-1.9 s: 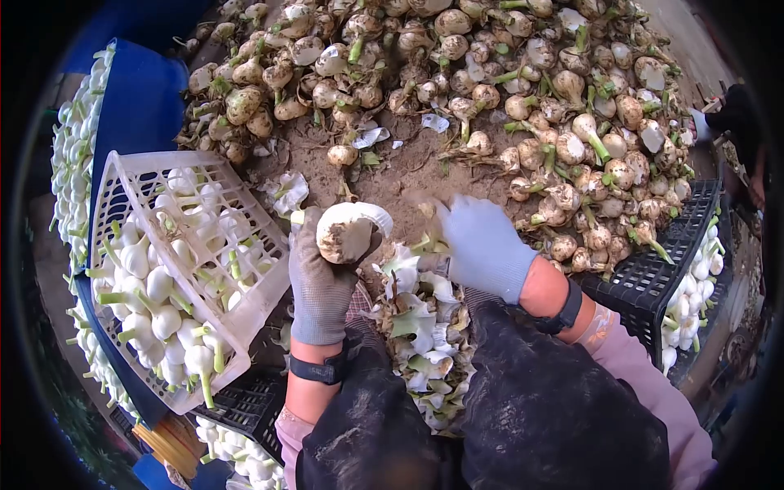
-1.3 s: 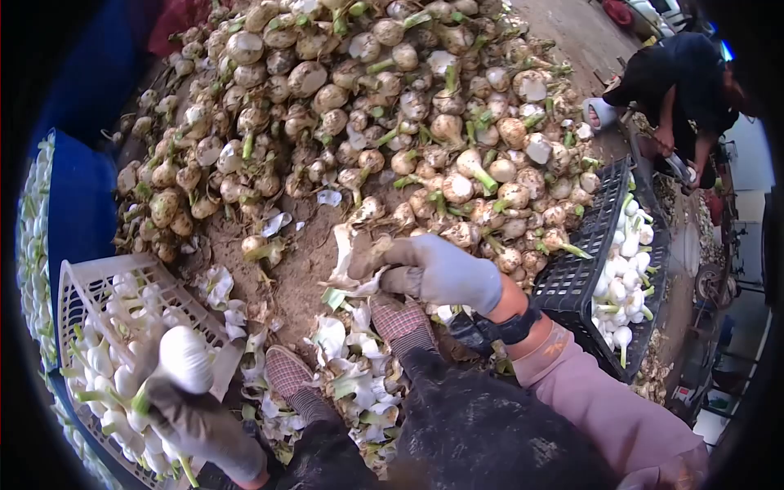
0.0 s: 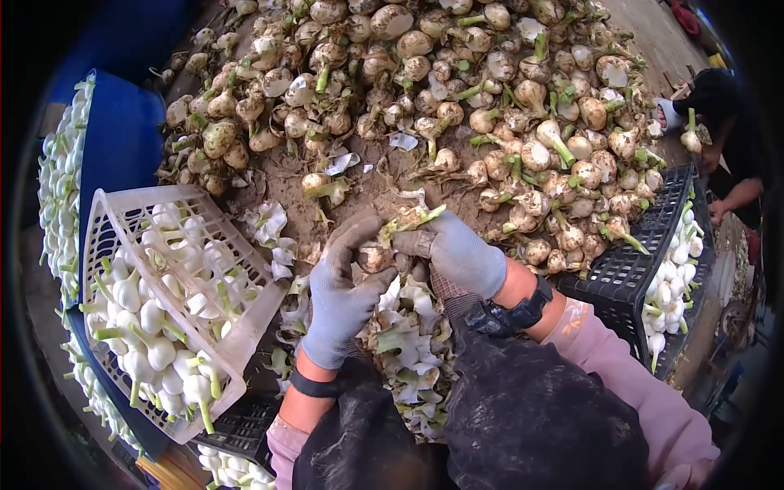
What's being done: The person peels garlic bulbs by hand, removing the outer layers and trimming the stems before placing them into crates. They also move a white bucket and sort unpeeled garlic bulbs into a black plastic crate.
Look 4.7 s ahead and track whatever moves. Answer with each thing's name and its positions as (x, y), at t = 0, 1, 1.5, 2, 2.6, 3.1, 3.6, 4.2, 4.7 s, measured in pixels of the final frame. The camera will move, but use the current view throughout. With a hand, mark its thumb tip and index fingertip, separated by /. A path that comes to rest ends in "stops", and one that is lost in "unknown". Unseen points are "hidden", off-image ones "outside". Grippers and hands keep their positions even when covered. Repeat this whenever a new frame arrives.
garlic bulb: (376, 254) (350, 270) (136, 348) hidden hidden hidden hidden hidden hidden
garlic bulb: hidden hidden hidden (213, 154) (337, 269) (333, 260) (322, 240) (329, 258) (340, 263)
left hand: (391, 269)/(372, 223) (338, 251)/(346, 249) (126, 383)/(103, 359) (317, 327)/(311, 290) (366, 283)/(320, 237) (364, 285)/(319, 232) (351, 274)/(294, 219) (357, 280)/(306, 240) (372, 282)/(315, 250)
right hand: (396, 235)/(381, 230) (393, 267)/(389, 254) (387, 267)/(371, 245) (214, 156)/(214, 140) (350, 255)/(350, 255) (352, 249)/(345, 243) (368, 259)/(370, 235) (357, 256)/(346, 245) (358, 253)/(347, 251)

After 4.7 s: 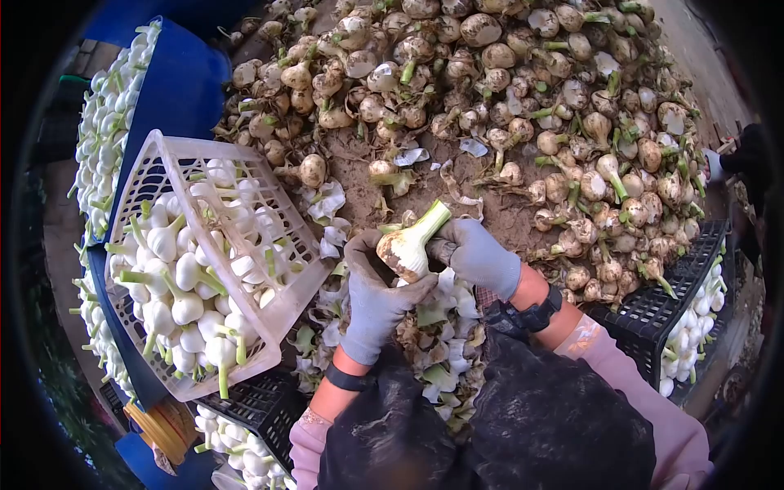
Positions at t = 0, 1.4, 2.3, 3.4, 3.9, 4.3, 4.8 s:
garlic bulb: (404, 252) (372, 290) hidden hidden hidden hidden hidden
garlic bulb: (312, 170) (312, 170) (312, 170) (369, 291) (412, 247) (429, 251) (413, 255)
left hand: (433, 277)/(382, 235) (317, 280)/(337, 240) (445, 377)/(448, 348) (355, 337)/(326, 304) (427, 270)/(401, 217) (454, 268)/(423, 214) (408, 239)/(410, 232)
right hand: (423, 245)/(412, 242) (475, 337)/(471, 329) (443, 322)/(440, 316) (381, 263)/(395, 280) (435, 236)/(441, 255) (449, 248)/(441, 237) (449, 263)/(449, 247)

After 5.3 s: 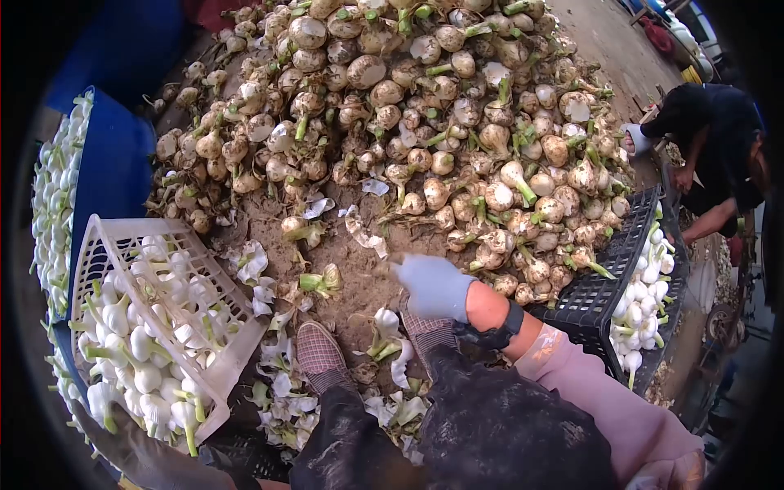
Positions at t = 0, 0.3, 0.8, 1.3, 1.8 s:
garlic bulb: (436, 194) (427, 197) (329, 292) (323, 295) (321, 293)
left hand: (114, 447)/(87, 424) (286, 312)/(269, 282) (353, 301)/(322, 269) (345, 311)/(310, 272) (300, 305)/(315, 268)
right hand: (402, 296)/(390, 271) (448, 200)/(441, 183) (346, 277)/(340, 275) (336, 283)/(336, 292) (343, 290)/(343, 281)

